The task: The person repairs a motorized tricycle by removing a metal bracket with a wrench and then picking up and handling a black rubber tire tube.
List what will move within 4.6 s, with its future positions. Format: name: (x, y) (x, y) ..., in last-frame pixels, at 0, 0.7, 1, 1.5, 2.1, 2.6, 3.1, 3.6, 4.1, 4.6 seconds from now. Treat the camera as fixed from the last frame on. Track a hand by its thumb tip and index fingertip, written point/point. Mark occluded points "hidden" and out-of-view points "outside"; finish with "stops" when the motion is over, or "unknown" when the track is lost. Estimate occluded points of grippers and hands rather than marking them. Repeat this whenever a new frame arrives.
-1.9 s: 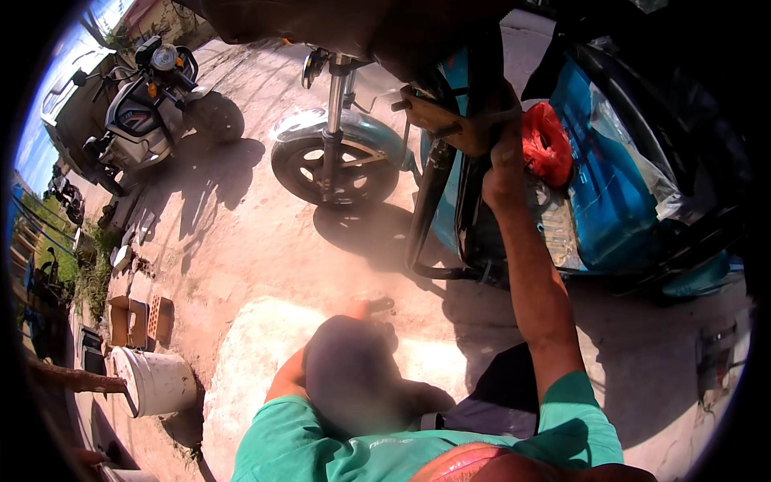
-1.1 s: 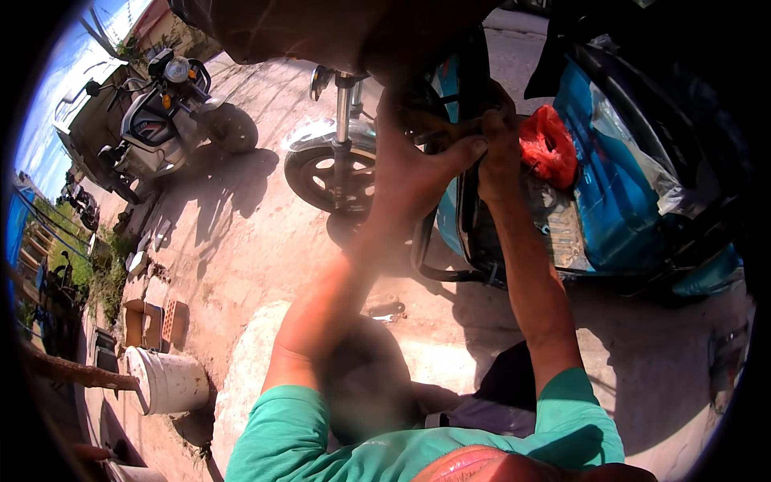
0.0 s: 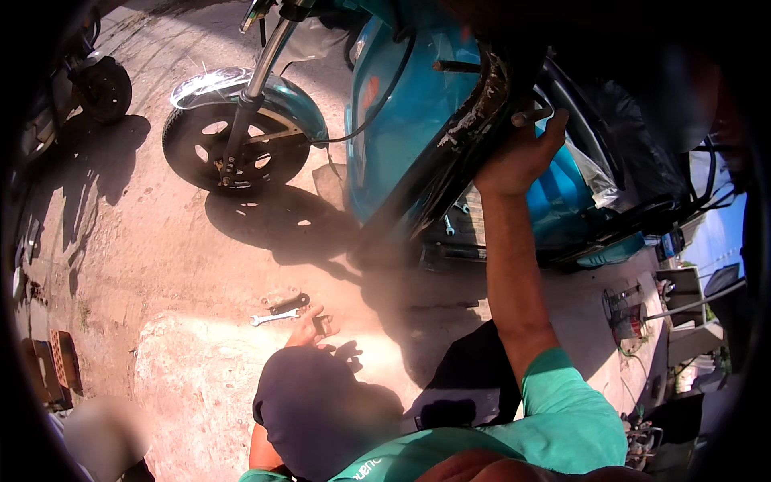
rusty flat metal bracket with holes: (320, 325) (326, 280) (444, 212) (476, 191) (454, 186) (447, 182) (462, 189) (467, 183) (459, 220) (434, 252)
long metal U-bolt: (530, 117) (533, 114) (535, 112) (510, 117) (485, 104) (482, 103) (478, 102) (480, 103) stops
left hand: (311, 325)/(322, 309) (348, 315)/(350, 220) (427, 251)/(452, 131) (524, 206)/(510, 100) (502, 193)/(427, 83) (474, 204)/(484, 150) (519, 151)/(442, 85) (520, 182)/(446, 89) (484, 219)/(473, 195) (447, 208)/(459, 243)
right hand: (565, 119)/(505, 73) (568, 119)/(509, 67) (564, 110)/(500, 77) (559, 113)/(509, 69) (531, 100)/(495, 63) (531, 101)/(495, 62) (527, 102)/(486, 65) (531, 102)/(483, 66) (530, 101)/(494, 65) (531, 139)/(495, 109)

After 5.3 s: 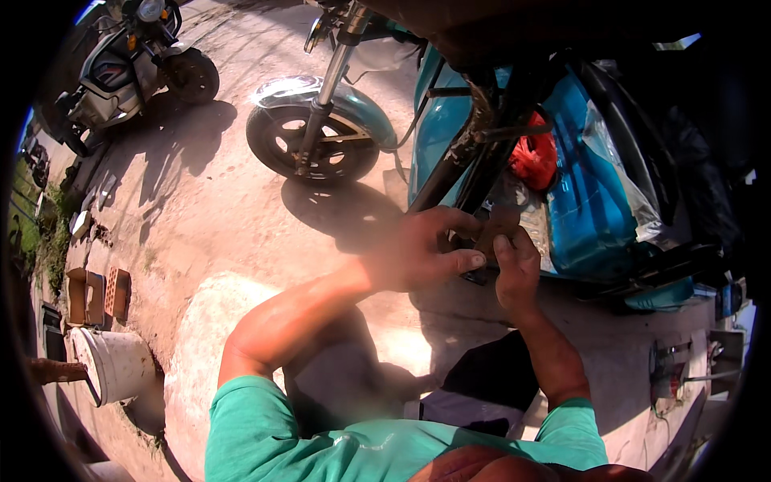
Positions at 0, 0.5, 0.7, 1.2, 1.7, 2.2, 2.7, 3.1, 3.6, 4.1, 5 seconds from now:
rusty flat metal bracket with holes: (494, 235) (469, 246) (469, 245) (468, 243) (468, 248) (462, 234) (470, 235) (458, 215) (441, 194) (428, 145) (447, 123)
left hand: (473, 259)/(467, 228) (467, 257)/(467, 235) (466, 251)/(467, 233) (466, 249)/(467, 230) (466, 247)/(466, 226) (450, 216)/(448, 204) (440, 199)/(446, 194) (430, 190)/(439, 174) (440, 206)/(432, 166) (412, 148)/(421, 132) (413, 101)/(436, 111)
right hand: (500, 238)/(489, 220) (472, 262)/(463, 256) (473, 262)/(465, 250) (469, 263)/(465, 249) (470, 266)/(465, 254) (476, 274)/(475, 249) (504, 278)/(494, 249) (478, 262)/(478, 240) (467, 244)/(473, 225) (458, 202)/(464, 161) (481, 165)/(499, 138)

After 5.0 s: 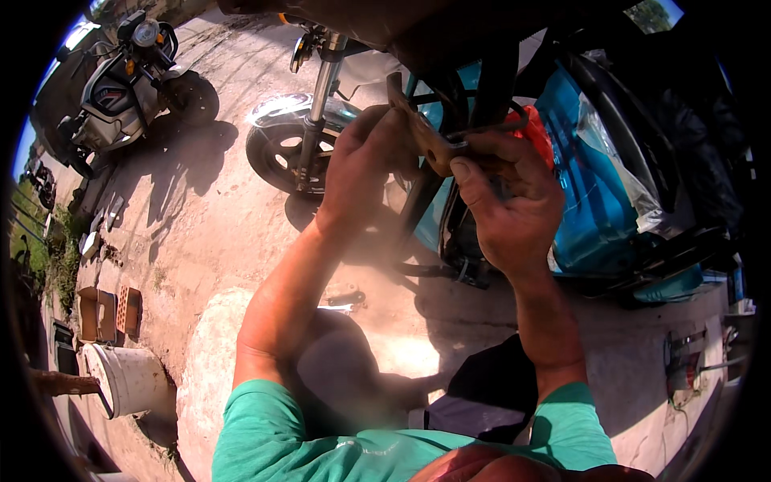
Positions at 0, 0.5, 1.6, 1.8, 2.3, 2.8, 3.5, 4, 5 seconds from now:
rusty flat metal bracket with holes: (420, 130) (426, 130) (433, 130) (433, 126) (449, 121) (442, 116) (391, 119) (388, 122) (322, 138)
left hand: (387, 113)/(412, 119) (387, 110)/(412, 118) (405, 116)/(423, 128) (410, 121)/(429, 125) (428, 125)/(426, 122) (429, 150)/(414, 81) (422, 150)/(405, 97) (434, 145)/(382, 87) (356, 154)/(320, 98)
right hand: (455, 168)/(470, 139) (463, 159)/(476, 138) (461, 161)/(477, 138) (462, 153)/(480, 126) (474, 151)/(497, 114) (471, 160)/(490, 121) (448, 288)/(450, 269) (448, 287)/(450, 270) (444, 295)/(444, 278)

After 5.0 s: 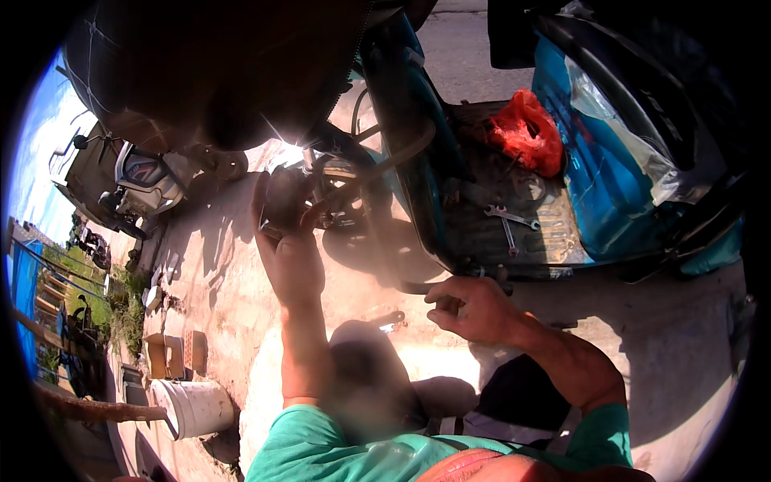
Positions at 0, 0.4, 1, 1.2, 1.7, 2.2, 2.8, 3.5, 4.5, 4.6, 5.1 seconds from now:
rusty flat metal bracket with holes: (270, 212) (402, 320) (431, 285) (430, 283) (433, 283) (416, 281) (418, 294) (395, 302) (396, 298) (395, 299) (391, 316)
left hand: (292, 220)/(267, 177) (418, 356)/(383, 256) (424, 330)/(425, 268) (423, 325)/(420, 261) (391, 247)/(347, 173) (361, 229)/(335, 172) (375, 287)/(364, 237) (366, 266)/(376, 276) (361, 275)/(357, 238) (361, 277)/(356, 240) (363, 291)/(371, 273)
right hand: (434, 315)/(433, 299) (426, 320)/(406, 310) (434, 287)/(421, 282) (433, 291)/(421, 285) (433, 290)/(424, 288) (408, 293)/(408, 292) (421, 312)/(417, 309) (430, 307)/(424, 313) (421, 291)/(417, 287) (420, 291)/(417, 287) (409, 298)/(407, 295)

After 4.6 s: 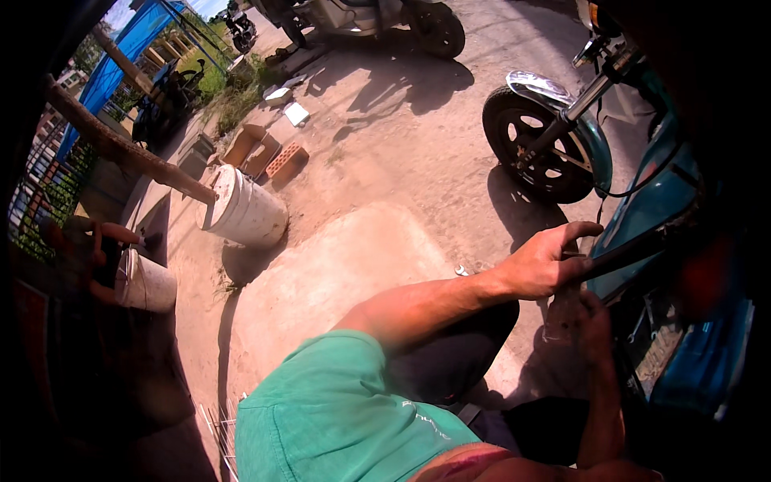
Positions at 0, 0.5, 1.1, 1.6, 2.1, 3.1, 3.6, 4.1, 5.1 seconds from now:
rusty flat metal bracket with holes: (564, 299) (551, 309) (545, 276) (545, 275) (545, 278) (545, 278) (555, 279) (548, 276) (545, 280)
left hand: (586, 268)/(597, 230) (579, 281)/(588, 270) (561, 246)/(567, 237) (558, 243)/(565, 238) (559, 249)/(563, 242) (558, 252)/(563, 245) (570, 255)/(574, 247) (556, 255)/(561, 247) (556, 253)/(562, 246)
right hand: (573, 306)/(569, 298) (562, 303)/(558, 298) (561, 304)/(556, 300) (563, 299)/(559, 296) (563, 299)/(559, 295) (563, 298)/(560, 294) (572, 304)/(567, 300) (620, 302)/(672, 251) (680, 277)/(696, 259)

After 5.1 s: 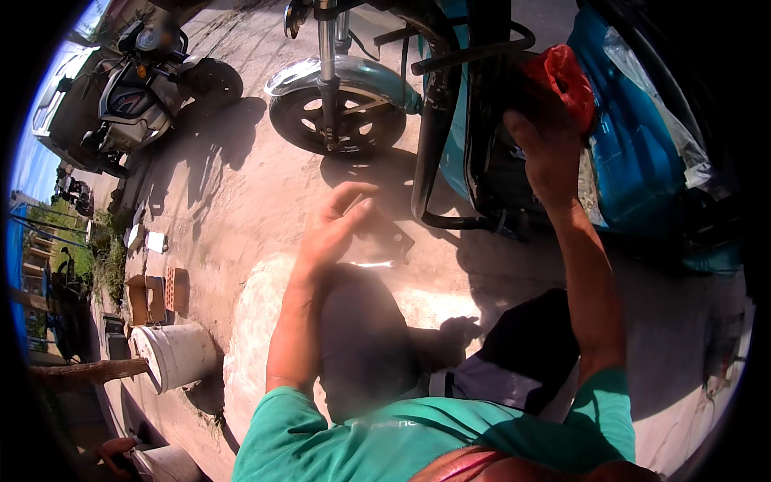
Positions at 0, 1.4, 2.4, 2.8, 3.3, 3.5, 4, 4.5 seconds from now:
rusty flat metal bracket with holes: (383, 231) (436, 257) (427, 246) (431, 231) (423, 232) (422, 230) (422, 226) (426, 219)
left hand: (371, 203)/(377, 191) (428, 224)/(408, 137) (420, 216)/(412, 154) (420, 196)/(412, 132) (420, 193)/(413, 133) (422, 188)/(416, 134) (415, 195)/(412, 128) (416, 183)/(417, 131)
right hand: (508, 116)/(514, 84) (444, 166)/(460, 143) (457, 158)/(468, 133) (455, 162)/(467, 133) (463, 168)/(478, 123) (438, 180)/(447, 138) (432, 179)/(444, 141) (429, 181)/(431, 155)

